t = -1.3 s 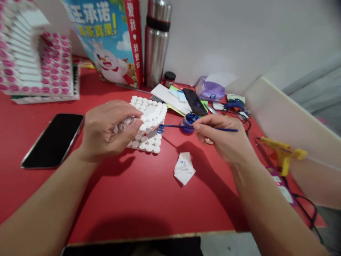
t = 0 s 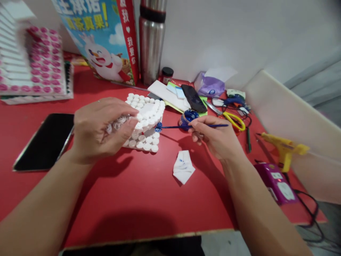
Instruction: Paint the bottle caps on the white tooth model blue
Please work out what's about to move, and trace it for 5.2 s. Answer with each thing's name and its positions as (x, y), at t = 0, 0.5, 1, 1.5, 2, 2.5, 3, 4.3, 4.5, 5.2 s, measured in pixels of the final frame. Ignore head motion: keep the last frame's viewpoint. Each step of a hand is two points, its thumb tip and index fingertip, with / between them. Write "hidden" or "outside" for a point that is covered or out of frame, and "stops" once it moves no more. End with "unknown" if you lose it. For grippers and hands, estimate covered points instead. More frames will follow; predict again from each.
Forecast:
blue paintbrush: (194, 127) (197, 126) (201, 128) (198, 127) (196, 128) (197, 132) (196, 131) (195, 132) (197, 127) (195, 124)
right hand: (190, 122)/(192, 126) (194, 121)/(195, 124) (198, 122)/(201, 126) (194, 123)/(196, 126) (193, 123)/(195, 127) (188, 128)/(189, 132) (187, 130)/(184, 133) (186, 131)/(183, 134) (189, 125)/(189, 131) (191, 117)/(192, 132)

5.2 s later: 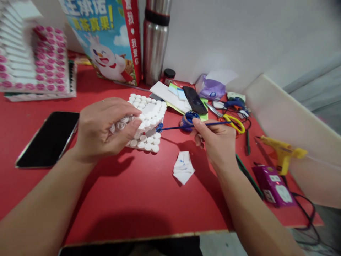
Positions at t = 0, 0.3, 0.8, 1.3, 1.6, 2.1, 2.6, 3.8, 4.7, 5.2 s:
blue paintbrush: (196, 125) (202, 123) (238, 115) (228, 114) (225, 113) (221, 117) (200, 121) (195, 122) (199, 121) (201, 122)
right hand: (193, 119)/(193, 134) (205, 114)/(207, 127) (234, 106)/(226, 116) (222, 107)/(215, 117) (219, 107)/(214, 117) (230, 104)/(222, 116) (197, 115)/(191, 123) (190, 116)/(186, 125) (196, 114)/(190, 123) (196, 116)/(191, 124)

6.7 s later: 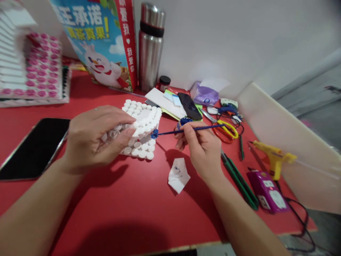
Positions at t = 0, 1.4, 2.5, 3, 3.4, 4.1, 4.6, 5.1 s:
blue paintbrush: (190, 129) (209, 155) (205, 154) (179, 159) (170, 153) (169, 152) (179, 155) (179, 158)
white bottle-cap model: (137, 129) (147, 131) (141, 133) stops
folded white tissue: (178, 176) (178, 176) (178, 176) (178, 176) (178, 176) (176, 175) (185, 146) (176, 144)
left hand: (131, 127)/(137, 126) (181, 153)/(183, 143) (174, 194)/(183, 179) (192, 187)/(182, 166) (184, 163)/(177, 160) (176, 162)/(172, 162) (185, 164)/(179, 172) (187, 164)/(177, 173)
right hand: (186, 125)/(182, 131) (200, 155)/(196, 142) (197, 163)/(195, 141) (178, 178)/(169, 159) (187, 175)/(186, 162) (180, 165)/(181, 153) (192, 144)/(197, 152) (180, 150)/(180, 148)

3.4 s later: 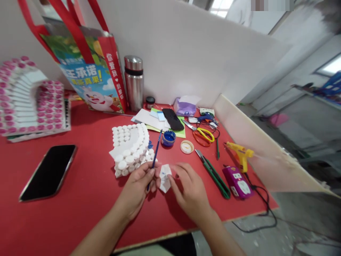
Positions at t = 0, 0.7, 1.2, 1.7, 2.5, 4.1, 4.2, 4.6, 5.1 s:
blue paintbrush: (154, 161) (153, 160) (160, 162) (161, 164) (162, 167) (161, 165) (162, 165) (159, 167) (159, 168)
folded white tissue: (166, 178) (164, 179) (166, 154) (158, 154) (162, 150) (167, 146) (165, 146) (160, 145) (162, 146)
left hand: (162, 168)/(161, 166) (157, 168)/(157, 168) (163, 168)/(162, 175) (165, 168)/(161, 176) (163, 175)/(157, 183) (155, 174)/(157, 178) (159, 173)/(161, 180) (158, 169)/(159, 184) (157, 175)/(157, 185)
right hand: (169, 177)/(167, 167) (166, 170)/(166, 160) (170, 153)/(175, 158) (159, 158)/(161, 156) (164, 148)/(162, 155) (169, 146)/(168, 153) unknown

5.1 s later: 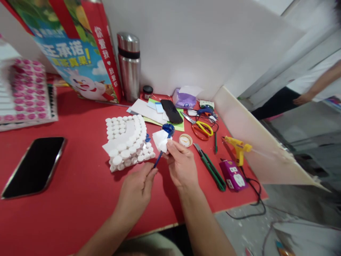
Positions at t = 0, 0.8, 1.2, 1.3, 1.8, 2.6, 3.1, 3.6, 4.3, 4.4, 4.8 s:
blue paintbrush: (157, 162) (155, 162) (154, 175) (155, 170) (154, 163) (153, 163) (152, 166) (155, 163) (152, 181) (153, 179) (157, 173)
folded white tissue: (161, 140) (160, 142) (161, 139) (161, 139) (157, 140) (165, 138) (173, 139) (163, 142) (167, 146) (168, 146) (173, 144)
left hand: (155, 170)/(155, 179) (149, 173)/(148, 174) (158, 166)/(161, 179) (161, 164)/(160, 177) (157, 167)/(154, 178) (144, 173)/(145, 177) (155, 172)/(152, 183) (155, 170)/(154, 182) (163, 169)/(166, 181) (164, 169)/(164, 181) (165, 174)/(159, 184)
right hand: (165, 140)/(166, 149) (162, 144)/(164, 150) (164, 141)/(164, 146) (164, 138)/(166, 145) (162, 138)/(162, 142) (166, 140)/(173, 146) (174, 140)/(183, 149) (170, 146)/(170, 149) (168, 147)/(172, 153) (168, 147)/(172, 153) (171, 143)/(177, 149)

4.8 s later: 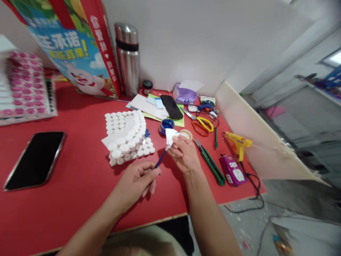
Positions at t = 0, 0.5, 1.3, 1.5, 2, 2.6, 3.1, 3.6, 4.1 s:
blue paintbrush: (156, 167) (151, 156) (150, 168) (149, 168) (149, 173) (153, 178) (188, 154) (205, 117) (201, 120)
folded white tissue: (172, 138) (160, 145) (175, 136) (177, 140) (223, 205) hidden hidden hidden hidden
left hand: (164, 168)/(158, 178) (158, 157)/(155, 169) (159, 159)/(159, 167) (158, 160)/(158, 168) (155, 164)/(157, 173) (161, 170)/(163, 179) (137, 169)/(138, 157) (127, 147)/(124, 135) (108, 151)/(110, 141)
right hand: (170, 137)/(176, 143) (162, 143)/(167, 151) (175, 134)/(180, 141) (177, 136)/(180, 143) (223, 211)/(232, 213) (202, 192)/(192, 181) (185, 165)/(176, 154) (205, 114)/(203, 116) (212, 112)/(205, 118)

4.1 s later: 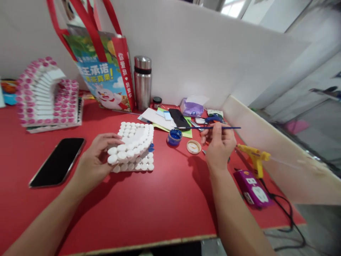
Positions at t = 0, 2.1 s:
blue paintbrush: (208, 128) (203, 122)
right hand: (217, 120)/(211, 127) (199, 117)/(198, 123)

